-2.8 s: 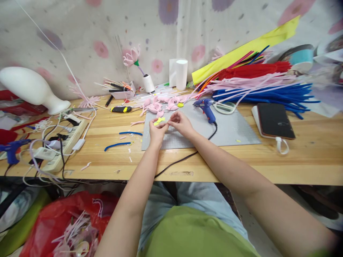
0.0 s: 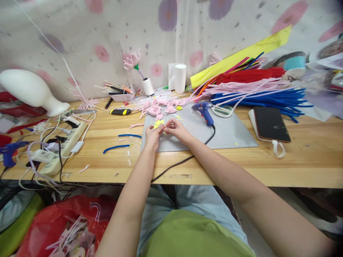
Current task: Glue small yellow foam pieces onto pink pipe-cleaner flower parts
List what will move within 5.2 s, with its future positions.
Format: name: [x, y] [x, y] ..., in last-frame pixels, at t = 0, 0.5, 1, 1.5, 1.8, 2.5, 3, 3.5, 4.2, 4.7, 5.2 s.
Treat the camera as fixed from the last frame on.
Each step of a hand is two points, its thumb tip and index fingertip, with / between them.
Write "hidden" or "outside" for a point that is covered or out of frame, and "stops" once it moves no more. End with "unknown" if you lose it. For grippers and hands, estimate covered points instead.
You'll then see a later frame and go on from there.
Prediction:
white-handled scissors: [220, 111] [220, 111] [220, 111] [219, 110] [218, 109] [228, 90] [180, 126] [175, 130] [172, 130] [173, 130] [227, 97]
small yellow foam piece: [163, 126] [165, 126] [165, 127] [157, 123] stops
left hand: [163, 125]/[154, 124] [163, 124]/[156, 122] [164, 126]/[155, 123] [158, 123]/[148, 122] [156, 123]/[147, 123] stops
right hand: [163, 130]/[167, 126] [165, 129]/[169, 124] [165, 131]/[168, 125] [215, 115]/[210, 115] [221, 112]/[221, 109] [231, 91]/[219, 91] [178, 130]/[183, 126] [175, 133]/[180, 128] [174, 132]/[179, 129] [175, 131]/[180, 129] [221, 100]/[226, 104]

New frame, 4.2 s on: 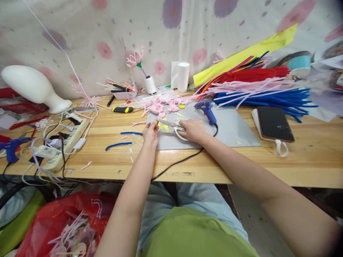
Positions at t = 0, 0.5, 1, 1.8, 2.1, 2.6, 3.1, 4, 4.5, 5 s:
white-handled scissors: [176, 128] [176, 128] [232, 95] [222, 115] stops
small yellow foam piece: [159, 124] [160, 123] [159, 123] [167, 124] [171, 124] [175, 125] hidden hidden hidden hidden
left hand: [156, 121]/[151, 122] [157, 121]/[151, 123] [158, 121]/[151, 123] [168, 123]/[157, 122] [172, 124]/[161, 123] [176, 125]/[166, 120] [165, 121]/[152, 122] [158, 117]/[149, 121] [147, 118]/[147, 122] [147, 120]/[147, 121]
right hand: [176, 131]/[181, 127] [177, 130]/[182, 128] [224, 98]/[229, 103] [205, 110]/[206, 116] [173, 129]/[174, 129] [175, 127]/[175, 130] [182, 129]/[180, 131] [177, 136]/[181, 129] [188, 129]/[191, 127] [190, 119]/[194, 119]

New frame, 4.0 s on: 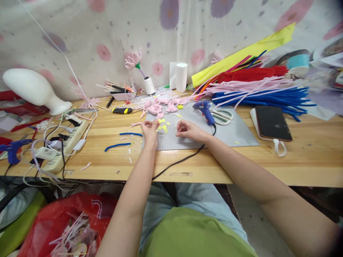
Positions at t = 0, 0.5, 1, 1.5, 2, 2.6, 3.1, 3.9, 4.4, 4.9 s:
left hand: [156, 118]/[147, 122] [145, 119]/[146, 123] [146, 120]/[145, 122] [149, 123]/[147, 126] [150, 120]/[148, 124] [169, 124]/[166, 121] [160, 119]/[159, 125] [152, 115]/[157, 124] [155, 118]/[167, 119] [138, 118]/[143, 112]
right hand: [175, 136]/[179, 129] [186, 129]/[189, 128] [188, 119]/[193, 119] [137, 110]/[140, 100] [173, 103]/[173, 107] [167, 114]/[166, 116] [174, 110]/[174, 109] [180, 113]/[179, 113] [170, 118]/[170, 117] [159, 117]/[162, 118]

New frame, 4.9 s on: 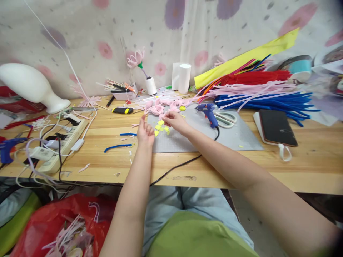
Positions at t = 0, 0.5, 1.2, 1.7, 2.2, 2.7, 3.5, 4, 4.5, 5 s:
left hand: [139, 118]/[145, 113] [142, 118]/[154, 114] [143, 117]/[163, 116] [167, 123]/[166, 126] [167, 124]/[167, 128] [168, 126]/[166, 129] [171, 128]/[166, 123] [170, 128]/[165, 123] [173, 130]/[170, 122] [173, 136]/[174, 126]
right hand: [162, 118]/[165, 119] [165, 119]/[165, 116] [163, 136]/[161, 129] [169, 127]/[167, 121] [167, 121]/[168, 121] [170, 124]/[172, 118] [171, 120]/[173, 122] [172, 125]/[173, 122] [189, 118]/[188, 118] [191, 120]/[186, 119]

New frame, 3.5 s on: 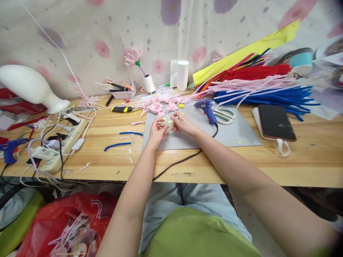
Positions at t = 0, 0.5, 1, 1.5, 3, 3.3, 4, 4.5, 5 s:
left hand: [170, 126]/[164, 121] [169, 126]/[164, 121] [172, 128]/[169, 119] [172, 133]/[173, 124] [128, 122]/[122, 120] [123, 124]/[121, 122] [131, 120]/[123, 115] [159, 128]/[154, 114] [151, 123]/[147, 112]
right hand: [169, 118]/[172, 119] [171, 122]/[172, 120] [187, 115]/[187, 116] [190, 117]/[185, 116] [185, 129]/[184, 129] [186, 126]/[184, 125] [162, 124]/[160, 125] [162, 123]/[160, 124] [184, 126]/[181, 124]

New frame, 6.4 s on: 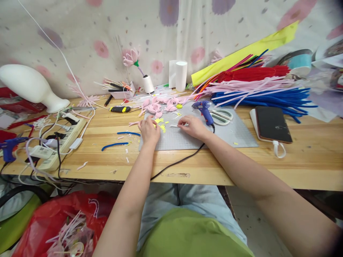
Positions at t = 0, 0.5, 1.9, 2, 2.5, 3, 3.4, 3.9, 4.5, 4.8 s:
left hand: [156, 126]/[155, 116] [173, 130]/[176, 120] [164, 121]/[155, 115] [161, 120]/[152, 114] [148, 119]/[140, 118] [157, 122]/[149, 117] [164, 126]/[158, 118] [172, 130]/[174, 118] [162, 127]/[160, 114] [149, 120]/[144, 116]
right hand: [179, 126]/[178, 126] [178, 128]/[176, 128] [165, 121]/[169, 123] [168, 117]/[171, 121] [169, 123]/[169, 117] [181, 123]/[177, 118] [191, 123]/[191, 124] [208, 124]/[208, 125] [190, 125]/[187, 125] [184, 120]/[180, 116]

